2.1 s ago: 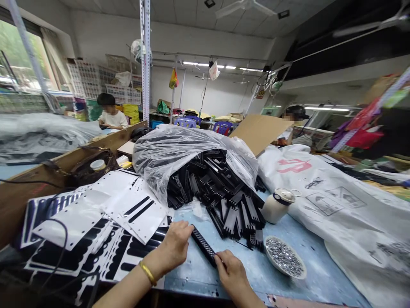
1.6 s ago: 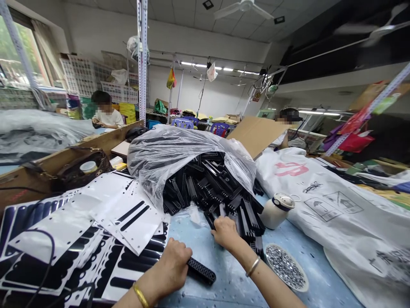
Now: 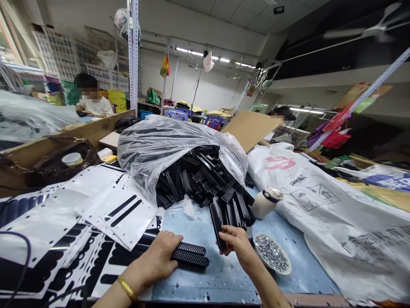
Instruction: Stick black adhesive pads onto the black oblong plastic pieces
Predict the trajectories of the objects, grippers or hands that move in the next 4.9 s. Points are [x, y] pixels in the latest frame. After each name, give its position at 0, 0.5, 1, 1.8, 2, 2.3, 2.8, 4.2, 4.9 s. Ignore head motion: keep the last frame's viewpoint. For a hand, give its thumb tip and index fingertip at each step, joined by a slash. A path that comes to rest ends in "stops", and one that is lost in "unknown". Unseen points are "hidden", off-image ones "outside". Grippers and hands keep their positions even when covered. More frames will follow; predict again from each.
black oblong plastic piece: [186, 258] [187, 259] [187, 259] [187, 260] [186, 253] [188, 245] [189, 246] [188, 247] [188, 240]
black oblong plastic piece: [184, 248] [187, 249] [187, 249] [186, 249] [185, 245] [185, 237] [187, 238] [187, 239] [186, 232]
black oblong plastic piece: [217, 227] [190, 220] [186, 235] [186, 239] [186, 237] [186, 229] [187, 231] [186, 232] [185, 226]
black oblong plastic piece: hidden hidden hidden hidden hidden [216, 209] hidden [191, 267] [187, 247]
left hand: [171, 262]/[184, 242] [172, 222]/[184, 208] [174, 227]/[181, 226] [177, 268]/[186, 231] [175, 258]/[189, 234] [177, 254]/[191, 230] [177, 253]/[191, 230] [173, 275]/[184, 266] [184, 256]/[191, 226]
right hand: [218, 233]/[214, 233] [198, 232]/[193, 224] [192, 236]/[191, 231] [208, 256]/[202, 248] [205, 254]/[199, 247] [212, 214]/[217, 216] unknown

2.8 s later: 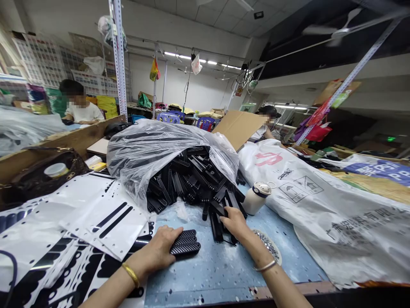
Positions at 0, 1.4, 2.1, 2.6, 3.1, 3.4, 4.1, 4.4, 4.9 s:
black oblong plastic piece: [181, 249] [180, 250] [181, 243] [181, 241] [181, 241] [181, 241] stops
black oblong plastic piece: [179, 241] [179, 242] [179, 235] [179, 233] [179, 233] [181, 233] stops
black oblong plastic piece: hidden [184, 270] [180, 250] [181, 249] [181, 249] [181, 250] stops
black oblong plastic piece: hidden hidden [209, 218] [201, 268] [180, 257] [181, 259] stops
left hand: [170, 257]/[184, 232] [165, 280]/[176, 270] [177, 260]/[183, 228] [172, 243]/[174, 219] [163, 225]/[163, 214] [166, 224]/[169, 218] [165, 220]/[170, 217] [168, 222]/[173, 219] [167, 225]/[170, 219]

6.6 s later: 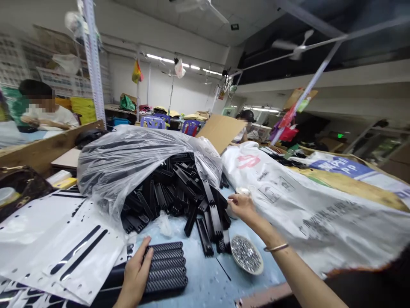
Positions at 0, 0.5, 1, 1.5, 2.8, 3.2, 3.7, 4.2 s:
pinch of small metal washers: hidden hidden [255, 257] [249, 254] [164, 260] stops
left hand: [148, 248]/[149, 238] [233, 255]/[239, 250] [243, 261]/[248, 256] [249, 248]/[245, 247] [153, 247]/[160, 247] [155, 246]/[156, 253] [147, 247]/[151, 244] [138, 261]/[153, 245]
right hand: [224, 201]/[226, 199] [245, 253]/[248, 253] [254, 266]/[249, 260] [250, 265]/[246, 257] [173, 253]/[168, 255] [176, 243]/[173, 249] [177, 243]/[177, 246] [188, 254]/[177, 242]

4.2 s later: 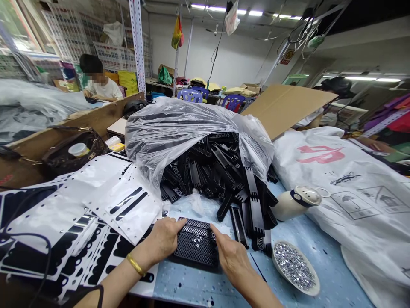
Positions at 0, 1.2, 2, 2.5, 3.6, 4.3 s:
right hand: [222, 242]/[209, 225] [229, 252]/[211, 227] [224, 237]/[210, 226] [215, 230]/[208, 230] [209, 224]/[213, 229] [207, 219]/[211, 227]

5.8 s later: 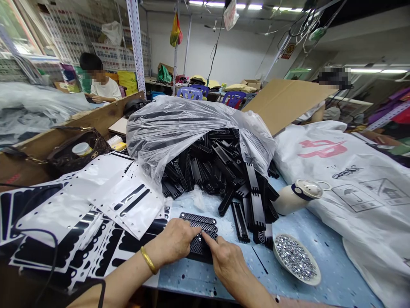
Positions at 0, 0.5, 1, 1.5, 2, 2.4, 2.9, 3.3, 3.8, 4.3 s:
left hand: [187, 236]/[200, 232] [180, 230]/[195, 224] [182, 233]/[194, 229] [182, 232]/[195, 228] [182, 232]/[195, 228] [180, 232]/[191, 230] [179, 229]/[186, 232] [175, 233]/[189, 223] [166, 233]/[185, 221] [167, 235]/[184, 221]
right hand: [217, 247]/[201, 232] [220, 239]/[209, 225] [221, 244]/[206, 228] [228, 242]/[214, 230] [227, 234]/[216, 223] [226, 243]/[213, 228] stops

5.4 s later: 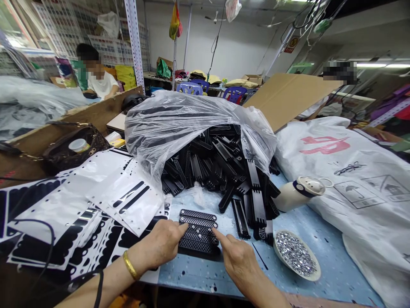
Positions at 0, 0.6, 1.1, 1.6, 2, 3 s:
left hand: [174, 235]/[187, 230] [177, 237]/[193, 228] [177, 236]/[194, 227] [177, 236]/[192, 229] [175, 235]/[190, 229] [161, 243]/[183, 226]
right hand: [228, 242]/[212, 229] [233, 251]/[215, 233] [230, 244]/[215, 231] [230, 251]/[215, 234] [230, 251]/[214, 233] [228, 249]/[216, 233]

